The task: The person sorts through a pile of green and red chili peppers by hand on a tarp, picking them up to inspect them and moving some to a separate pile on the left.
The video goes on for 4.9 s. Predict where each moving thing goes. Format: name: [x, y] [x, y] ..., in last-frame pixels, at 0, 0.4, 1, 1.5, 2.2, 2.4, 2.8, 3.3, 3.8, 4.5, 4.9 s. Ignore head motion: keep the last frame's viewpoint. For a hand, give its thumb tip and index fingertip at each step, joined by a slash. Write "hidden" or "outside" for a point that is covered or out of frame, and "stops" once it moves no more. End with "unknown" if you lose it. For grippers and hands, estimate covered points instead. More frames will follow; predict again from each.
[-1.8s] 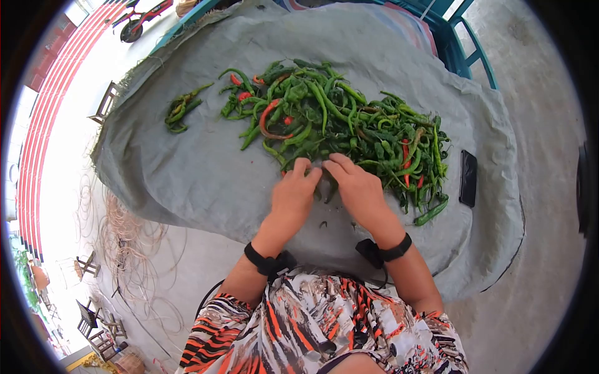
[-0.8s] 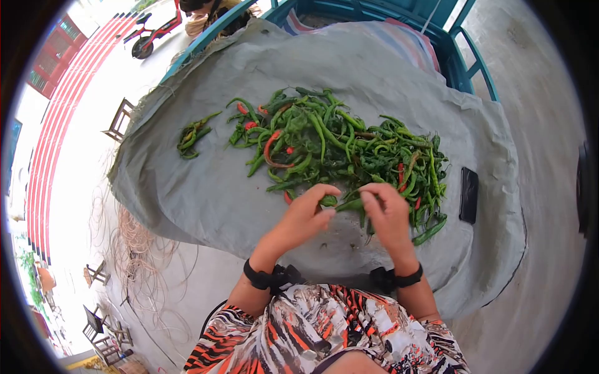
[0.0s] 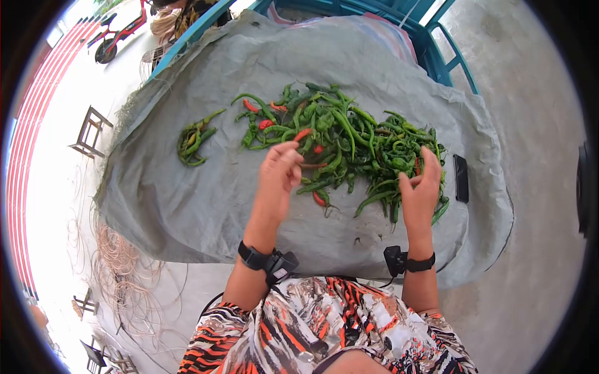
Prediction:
plump red chili: [318, 149] [318, 149] [333, 165] [346, 180] [338, 174] [338, 174] [338, 174] [338, 174] [324, 169] [338, 198] [329, 198]
left hand: [290, 153]/[297, 145] [258, 118]/[279, 115] [328, 185]/[328, 148] [349, 180]/[330, 144] [366, 214]/[369, 195] [353, 188]/[352, 172] [384, 141]/[371, 114] [334, 207]/[336, 183] [321, 203]/[325, 187] [334, 203]/[337, 187] [303, 171]/[287, 151]
right hand: [403, 175]/[417, 151] [347, 183]/[350, 167] [338, 179]/[336, 172] [416, 168]/[421, 149] [389, 188]/[381, 189] [433, 166]/[425, 162] [350, 221]/[352, 210] [418, 184]/[424, 168] [334, 198]/[332, 176] [404, 179]/[407, 162] [356, 164]/[357, 140]

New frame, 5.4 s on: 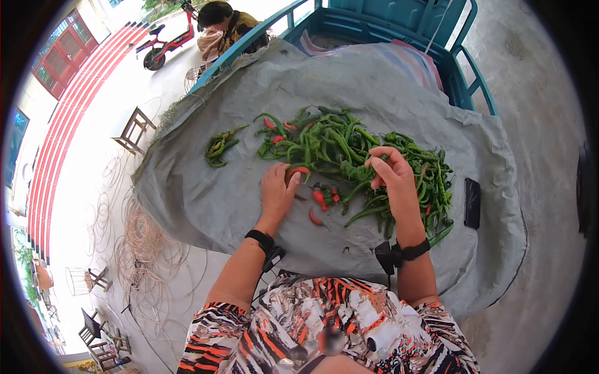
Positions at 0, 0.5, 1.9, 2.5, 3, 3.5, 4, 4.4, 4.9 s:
long curved red chili: [293, 173] [293, 173] [294, 173] [297, 181] [291, 181] [293, 182] [285, 191] stops
stubby wrinkled green pepper: hidden hidden hidden [349, 156] [345, 246] stops
left hand: [298, 176]/[288, 166] [300, 178]/[288, 167] [299, 183]/[288, 165] [297, 184]/[291, 169] [297, 183]/[289, 167] [294, 185]/[286, 168] [282, 176]/[274, 171] [281, 131]/[264, 126] [315, 166]/[319, 155]
right hand: [375, 158]/[371, 153] [354, 154]/[360, 129] [300, 133]/[317, 114] [333, 166]/[335, 154] [310, 139]/[312, 134] [290, 143]/[286, 119] [309, 160]/[306, 149] [339, 176]/[345, 167] [363, 169]/[361, 170]

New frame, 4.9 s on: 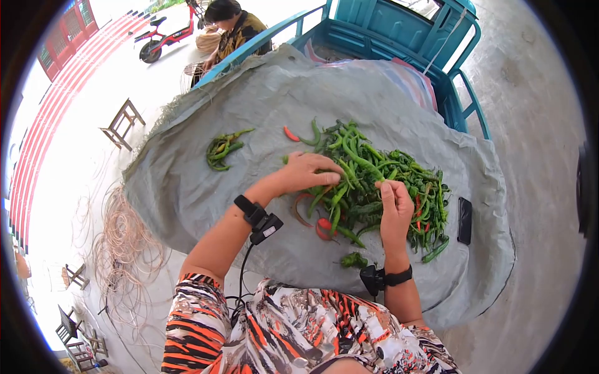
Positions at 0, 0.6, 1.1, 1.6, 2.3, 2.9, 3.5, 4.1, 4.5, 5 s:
long light green chili: [362, 162] [378, 174] [363, 171] [370, 159] [399, 159] [365, 175] hidden hidden hidden hidden
left hand: [334, 180]/[335, 168] [353, 132]/[341, 119] [357, 152]/[358, 144] [357, 163]/[356, 157] [349, 192]/[358, 189] [347, 205]/[369, 188] [327, 145]/[322, 135] [333, 149]/[326, 138] [336, 164]/[353, 147] [343, 192]/[345, 169]
right hand: [383, 186]/[380, 187] [402, 205]/[396, 205] [388, 197]/[383, 197] [399, 186]/[388, 187] [424, 197]/[416, 194] [392, 199]/[382, 199] [378, 189]/[386, 176] [341, 171]/[353, 157] [354, 193]/[358, 174] [359, 188]/[369, 162]

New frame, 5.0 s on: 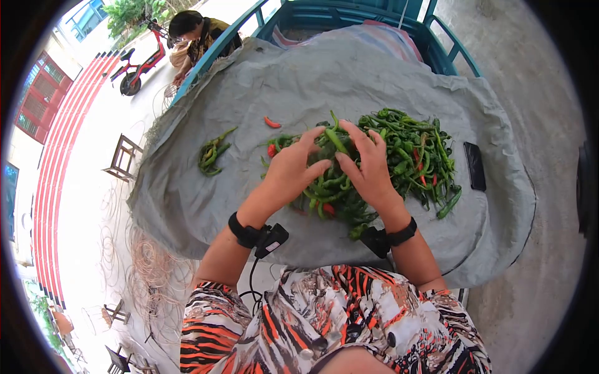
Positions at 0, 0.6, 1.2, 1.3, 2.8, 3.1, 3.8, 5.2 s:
small wrinkled red pepper: [271, 150] hidden hidden hidden hidden hidden hidden [280, 169]
hooked light green chili: hidden [357, 138] [350, 160] [358, 143] hidden hidden hidden hidden
long arched green chili: hidden hidden [326, 153] [319, 140] hidden hidden hidden hidden
slender green chili: hidden hidden hidden hidden hidden [300, 102] [298, 118] [298, 118]
left hand: [325, 164]/[323, 140] [316, 125]/[309, 108] [305, 149]/[311, 149] [283, 134]/[290, 133] [307, 149]/[308, 143] [287, 121]/[288, 114] [304, 155]/[304, 145] [288, 155]/[284, 150]
right hand: [340, 155]/[342, 127] [371, 152]/[370, 134] [365, 165]/[369, 154] [374, 150]/[380, 142] [357, 139]/[358, 126] [342, 164]/[337, 153] [348, 122]/[351, 113] [328, 155]/[328, 146]

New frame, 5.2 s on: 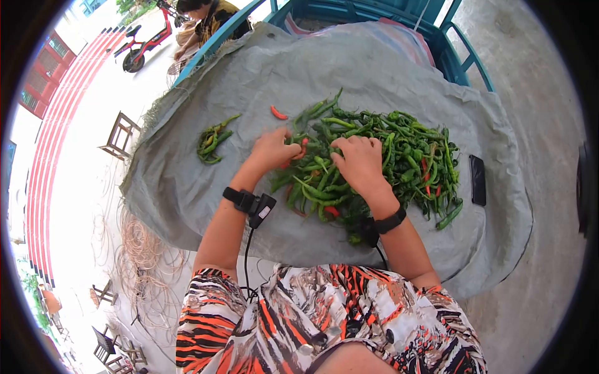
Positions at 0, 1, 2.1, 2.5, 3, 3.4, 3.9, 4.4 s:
small wrinkled red pepper: [285, 164] [269, 180] hidden hidden hidden [263, 176] stops
left hand: [294, 149]/[289, 144] [258, 170]/[256, 148] [325, 157]/[320, 145] [321, 158]/[319, 146] [320, 170]/[322, 158] [318, 141]/[319, 128] [332, 137]/[330, 127] [342, 130]/[339, 127]
right hand: [336, 155]/[336, 145] [348, 139]/[354, 126] [353, 187]/[353, 172] [359, 187]/[356, 175] [370, 193]/[367, 184] [377, 198]/[374, 190] [375, 194]/[372, 187] [361, 181]/[361, 165]

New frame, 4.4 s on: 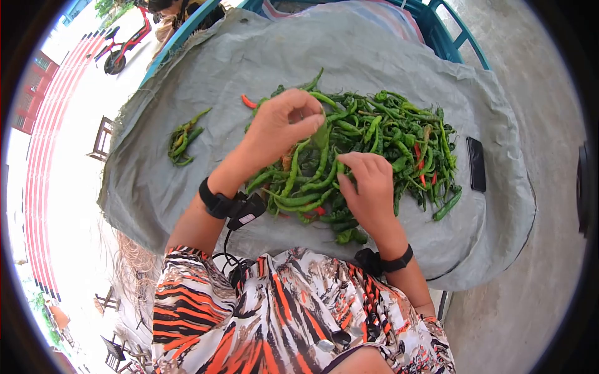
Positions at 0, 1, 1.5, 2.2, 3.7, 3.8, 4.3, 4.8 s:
pointed light green chili: [340, 166] [361, 173] [356, 185] [376, 185] hidden hidden hidden hidden
left hand: [318, 119]/[315, 116] [332, 181]/[346, 152] [335, 184]/[343, 165] [321, 153]/[319, 137] [288, 119]/[291, 114] [283, 111]/[287, 104] [317, 151]/[334, 129] [309, 153]/[316, 146]
right hand: [345, 175]/[343, 158] [346, 181]/[363, 140] [345, 183]/[350, 159] [371, 187]/[372, 174] [382, 169]/[383, 139] [384, 170]/[384, 139] [377, 142]/[376, 119] [364, 164]/[360, 155]

